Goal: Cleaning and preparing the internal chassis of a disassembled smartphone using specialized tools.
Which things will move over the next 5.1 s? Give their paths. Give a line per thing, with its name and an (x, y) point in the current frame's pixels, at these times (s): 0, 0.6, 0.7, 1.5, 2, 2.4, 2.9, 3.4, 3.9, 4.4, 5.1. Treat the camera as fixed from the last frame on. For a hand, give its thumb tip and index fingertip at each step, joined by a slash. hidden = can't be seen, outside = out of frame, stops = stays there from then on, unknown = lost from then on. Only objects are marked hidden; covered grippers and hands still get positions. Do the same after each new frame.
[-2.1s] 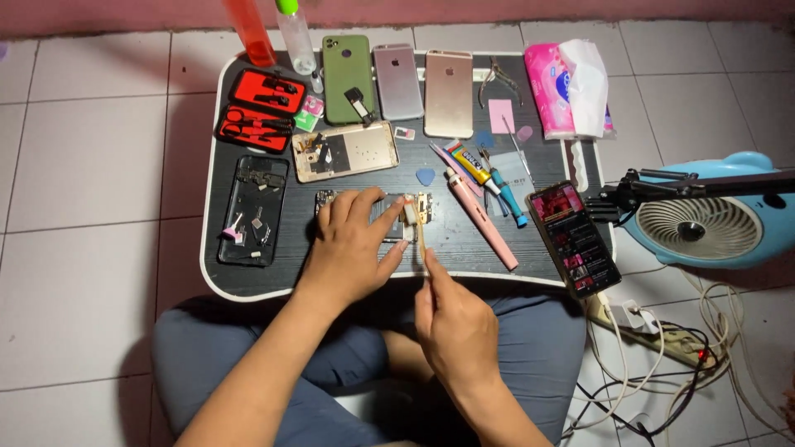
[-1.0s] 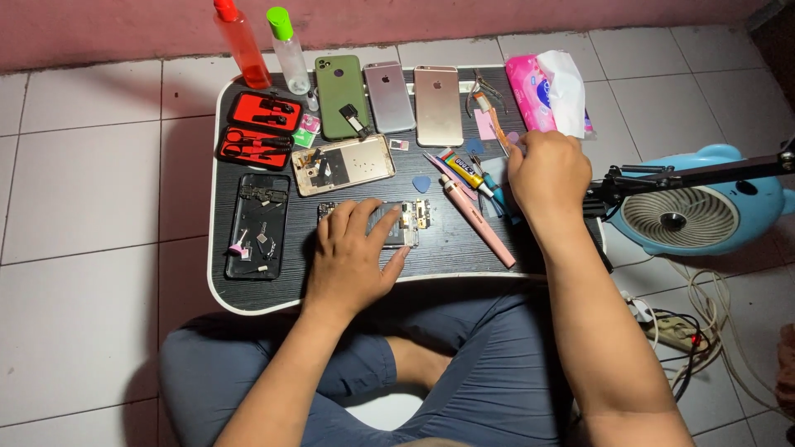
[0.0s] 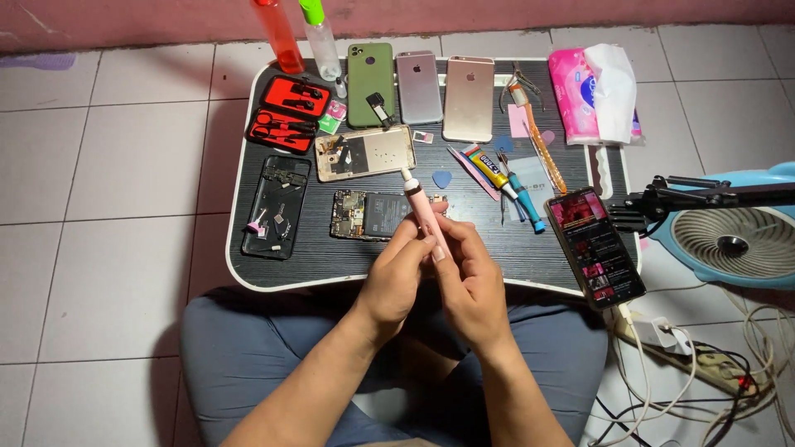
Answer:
pink rotary grinding pen: (427, 221) (443, 213) (444, 211) (485, 228) (473, 222) (469, 223) stops
left hand: (429, 240)/(443, 204) (439, 237)/(454, 198) (437, 237)/(453, 197) (420, 244)/(410, 218) (419, 258)/(407, 214) (426, 267)/(406, 216) stops
right hand: (434, 249)/(431, 217) (443, 244)/(441, 212) (447, 245)/(443, 211) (486, 246)/(481, 214) (466, 222)/(450, 209) (467, 221)/(452, 209) (466, 220)/(451, 209) (468, 221)/(453, 209) (463, 223)/(449, 211) stops

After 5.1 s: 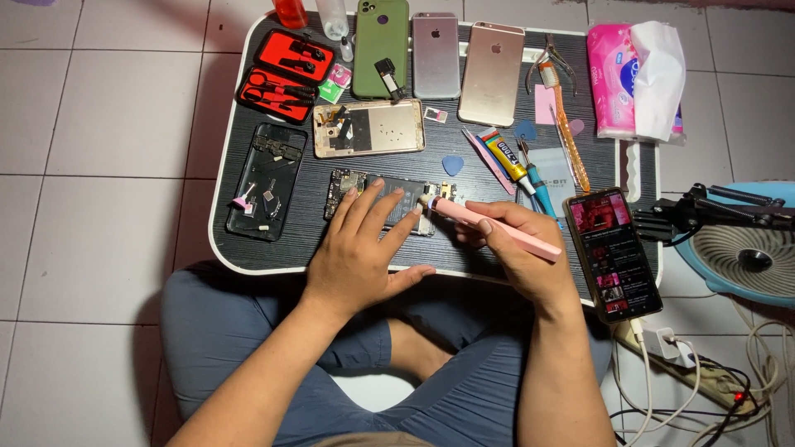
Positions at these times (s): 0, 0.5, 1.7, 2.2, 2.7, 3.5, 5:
pink rotary grinding pen: (489, 227) (500, 229) (490, 250) (482, 245) (486, 246) (483, 242) (484, 240)
left hand: (435, 267)/(416, 210) (436, 267)/(417, 210) (416, 253)/(420, 209) (418, 250)/(423, 209) (420, 249)/(426, 207) (425, 249)/(425, 208) (428, 249)/(427, 208)
right hand: (481, 222)/(467, 207) (497, 221)/(478, 197) (454, 227)/(453, 211) (444, 223)/(444, 208) (447, 218)/(448, 203) stops

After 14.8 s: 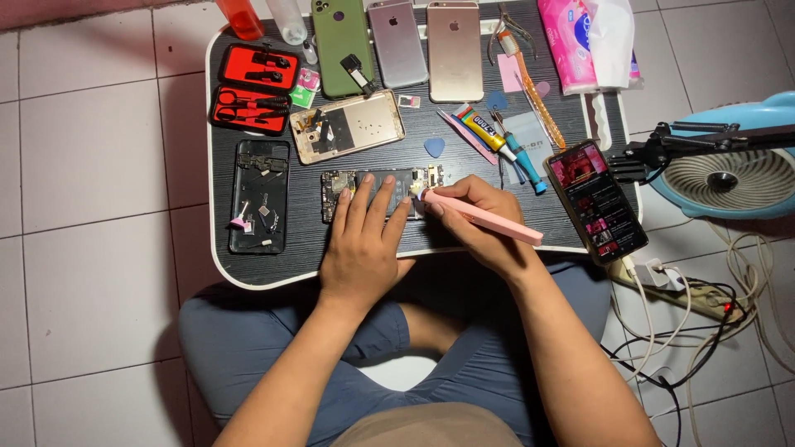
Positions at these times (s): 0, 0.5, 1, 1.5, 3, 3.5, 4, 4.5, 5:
orange toothbrush: (533, 91) (533, 91) (533, 91) (533, 91) (533, 91) (539, 79) (458, 226) (443, 230) (436, 219)
pink rotary grinding pen: (478, 215) (481, 213) (564, 178) (553, 188) (478, 203) stops
left hand: (411, 236)/(406, 197) (412, 238)/(407, 197) (410, 239)/(405, 196) (408, 241)/(404, 201) (440, 268)/(403, 194) (441, 272)/(403, 193) (445, 267)/(404, 191) (442, 263)/(411, 191) (434, 263)/(413, 189)
right hand: (432, 204)/(432, 190) (435, 202)/(437, 191) (575, 179)/(551, 143) (554, 185)/(536, 149) (525, 161)/(532, 138) (552, 110)/(563, 106) (480, 275)/(476, 245) (461, 283)/(459, 248) (452, 268)/(449, 238)

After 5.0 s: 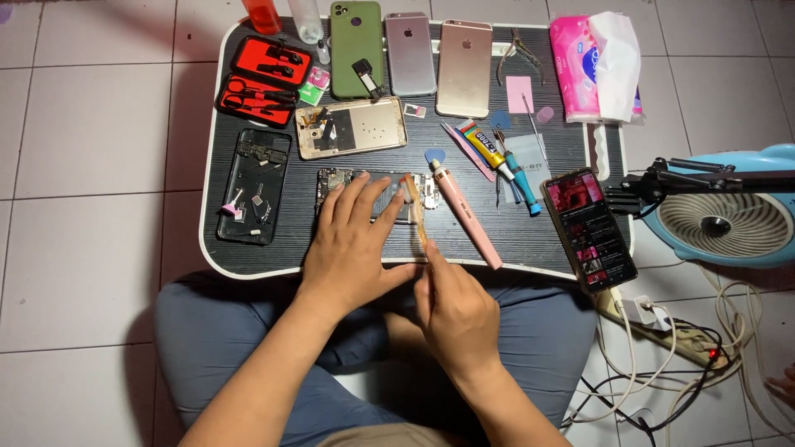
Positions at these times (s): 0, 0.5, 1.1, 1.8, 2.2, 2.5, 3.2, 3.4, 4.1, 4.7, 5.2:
orange toothbrush: (420, 223) (541, 119) (528, 124) (538, 126) stops
pink rotary grinding pen: (467, 215) (467, 215) (467, 215) (460, 209) (458, 205) (470, 194) (475, 188) (487, 185) (575, 202) (556, 189) (523, 169)
pink tweezers: (470, 151) (470, 151) (470, 151) (470, 151) (470, 151) (470, 151) (470, 151) (470, 151) (482, 165) (421, 123) (378, 168)
left hand: (415, 269)/(400, 192) (420, 271)/(396, 190) (419, 274)/(411, 192) (418, 239)/(411, 177) (420, 233)/(407, 175) (418, 230)/(404, 177) (419, 231)/(402, 176) (447, 244)/(420, 189) (466, 143)/(462, 149) (424, 144)/(424, 117) (396, 170)/(386, 168)
right hand: (429, 271)/(428, 241) (549, 154)/(552, 126) (511, 164)/(529, 140) (451, 205)/(471, 191) (449, 208)/(468, 195) (474, 197)/(475, 192) (479, 211)/(477, 177) (479, 205)/(490, 183) (582, 220)/(572, 191) (551, 208)/(557, 188) (519, 190)/(529, 169)

